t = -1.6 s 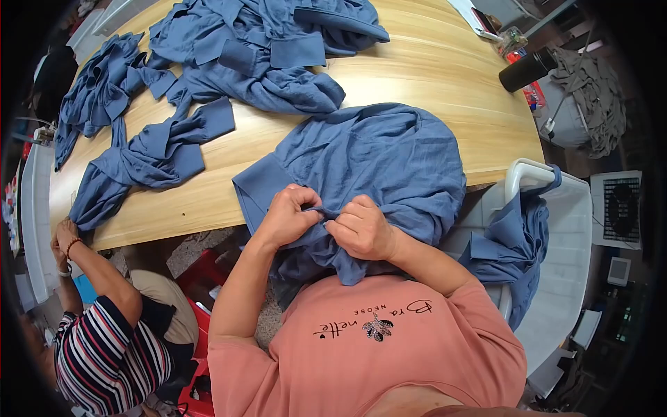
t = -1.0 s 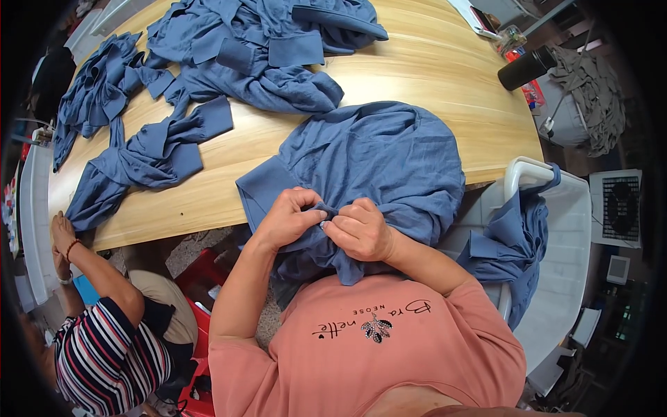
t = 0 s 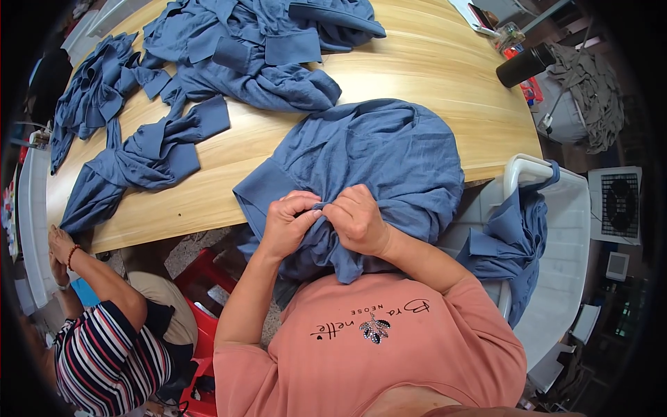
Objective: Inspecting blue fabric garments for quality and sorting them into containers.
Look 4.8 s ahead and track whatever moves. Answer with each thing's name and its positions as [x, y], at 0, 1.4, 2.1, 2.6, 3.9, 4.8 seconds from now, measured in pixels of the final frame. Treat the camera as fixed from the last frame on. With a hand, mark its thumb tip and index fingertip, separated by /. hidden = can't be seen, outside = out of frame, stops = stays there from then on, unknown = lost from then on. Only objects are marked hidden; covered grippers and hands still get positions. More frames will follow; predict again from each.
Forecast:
blue collared shirt: [357, 175] [358, 173] [374, 172] [555, 173] hidden hidden
blue collared shirt: hidden hidden hidden hidden [390, 219] [401, 207]
left hand: [319, 214]/[321, 208] [322, 212]/[322, 209] [275, 165]/[253, 107] [545, 232]/[558, 224] [269, 220]/[269, 224] [400, 267]/[384, 221]
right hand: [334, 219]/[329, 213] [334, 207]/[339, 208] [343, 242]/[331, 217] [341, 233]/[343, 210] [497, 177]/[499, 167] [449, 200]/[447, 183]

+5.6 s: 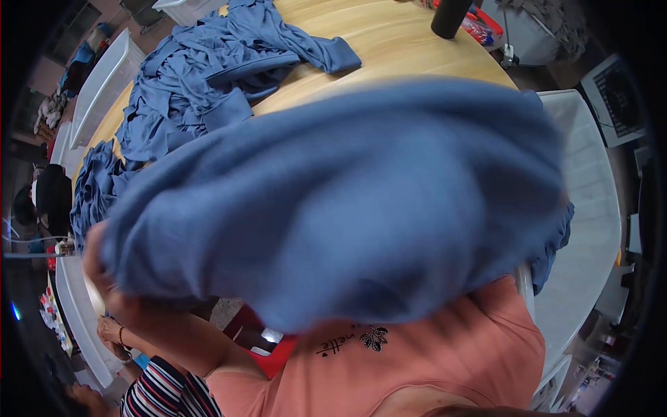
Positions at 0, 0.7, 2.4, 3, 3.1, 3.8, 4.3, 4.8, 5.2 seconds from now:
blue collared shirt: [339, 198] [340, 168] [355, 158] [350, 169] [349, 170] [348, 179] stops
left hand: [144, 276]/[127, 223] [270, 240]/[262, 229] [292, 229]/[291, 226] [293, 225]/[294, 227] [293, 225]/[294, 223] [292, 223]/[293, 218] [287, 219]/[288, 216] [276, 227]/[272, 225] [276, 231]/[272, 227]
right hand: [432, 177]/[447, 140] [324, 225]/[323, 214] [309, 232]/[302, 229] [306, 234]/[296, 228] [306, 231]/[297, 225] [298, 219]/[296, 214] [298, 216]/[304, 214] [302, 232]/[292, 228] [300, 233]/[290, 232]

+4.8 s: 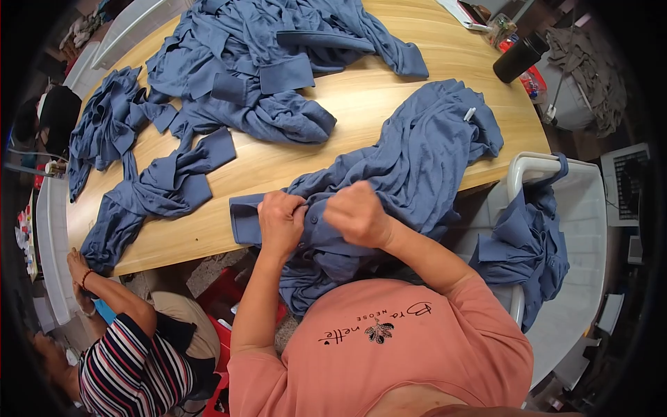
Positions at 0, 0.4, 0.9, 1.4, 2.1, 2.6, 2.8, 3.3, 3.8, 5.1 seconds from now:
left hand: [303, 208]/[300, 204] [302, 211]/[299, 206] [302, 211]/[298, 207] [312, 235]/[305, 228] [297, 218]/[296, 207] [309, 217]/[306, 215] [310, 217]/[310, 218] [310, 215]/[311, 212] [309, 214]/[310, 208] [306, 232]/[302, 228]
right hand: [335, 220]/[327, 214] [327, 220]/[317, 217] [327, 218]/[318, 216] [322, 225]/[316, 216] [329, 226]/[319, 222] [325, 224]/[318, 221] [326, 223]/[319, 220] [324, 221]/[318, 217] [317, 213]/[319, 210] [319, 221]/[312, 212]

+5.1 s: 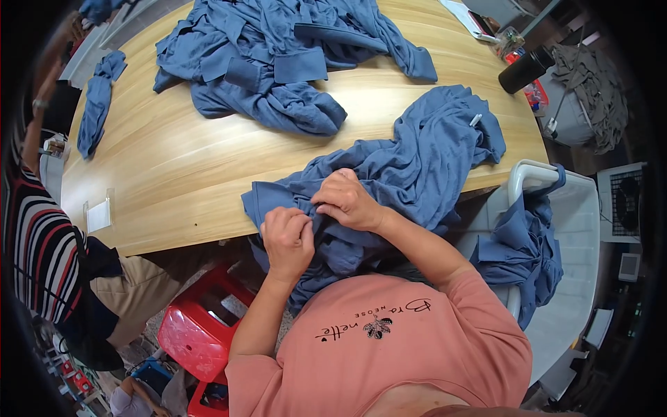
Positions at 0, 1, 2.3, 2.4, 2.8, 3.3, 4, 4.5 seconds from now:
blue collared shirt: [393, 180] [392, 181] [393, 181] [393, 181] [392, 181] [392, 181] [391, 182] [407, 171]
left hand: [308, 223]/[305, 218] [298, 233]/[298, 230] [297, 217]/[297, 217] [300, 215]/[300, 216] [308, 216]/[309, 220] [308, 222]/[308, 218] [304, 219]/[305, 216] [325, 218]/[318, 205]
right hand: [321, 213]/[315, 203] [320, 217]/[310, 212] [326, 225]/[320, 219] [326, 227]/[317, 221] [325, 231]/[317, 224] [319, 221]/[318, 217] [315, 218]/[323, 216] [333, 209]/[331, 201]

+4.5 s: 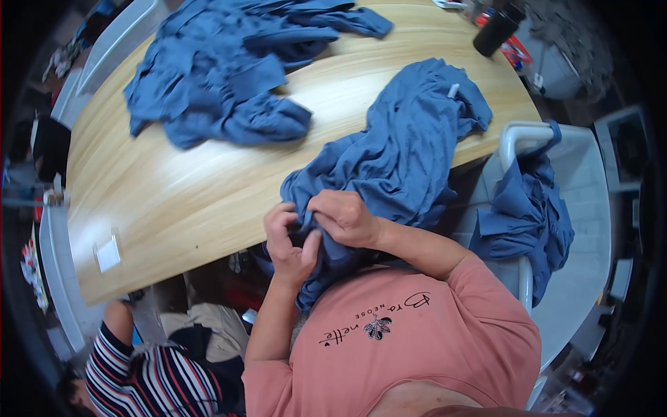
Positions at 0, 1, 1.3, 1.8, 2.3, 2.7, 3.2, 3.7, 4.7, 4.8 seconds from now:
blue collared shirt: [381, 162] [477, 81] hidden hidden hidden hidden hidden hidden hidden hidden
blue collared shirt: hidden [413, 200] [413, 200] [363, 224] [363, 170] [389, 178] [363, 94] stops
blue collared shirt: hidden hidden hidden hidden hidden [281, 258] [300, 235] [220, 310] [343, 187] [343, 183]
left hand: [309, 227]/[298, 217] [470, 76]/[468, 65] [491, 247]/[516, 223] [309, 281]/[309, 262] [171, 114]/[184, 102] [307, 224]/[284, 199] [274, 242]/[272, 235] [165, 309]/[165, 263] [260, 224]/[247, 211] [254, 225]/[247, 212]
right hand: [314, 216]/[310, 210] [349, 237]/[350, 231] [389, 221]/[395, 198] [414, 202]/[410, 194] [536, 142]/[535, 123] [444, 188]/[455, 171] [377, 240]/[377, 227] [321, 291]/[304, 272] [409, 167]/[406, 148] [416, 161]/[412, 146]

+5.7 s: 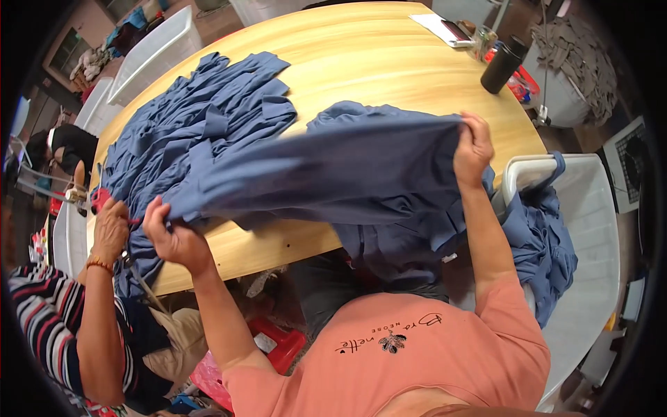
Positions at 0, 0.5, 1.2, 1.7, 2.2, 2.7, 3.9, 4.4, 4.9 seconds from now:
blue collared shirt: [333, 172] [364, 199] [378, 197] [384, 199] stops
left hand: [175, 220]/[170, 207] [252, 267]/[253, 257] [323, 210]/[324, 202] [274, 192]/[275, 187] [323, 204]/[317, 202] [327, 207]/[327, 204] [326, 211]/[324, 208] [336, 212]/[336, 215] [337, 215]/[338, 213]
right hand: [462, 128]/[459, 123] [431, 190]/[427, 178] [348, 208]/[337, 201] [345, 205]/[334, 198] [345, 200]/[338, 193] [344, 217]/[335, 210] [347, 219]/[342, 216] [347, 223]/[344, 217] [346, 216]/[343, 213]

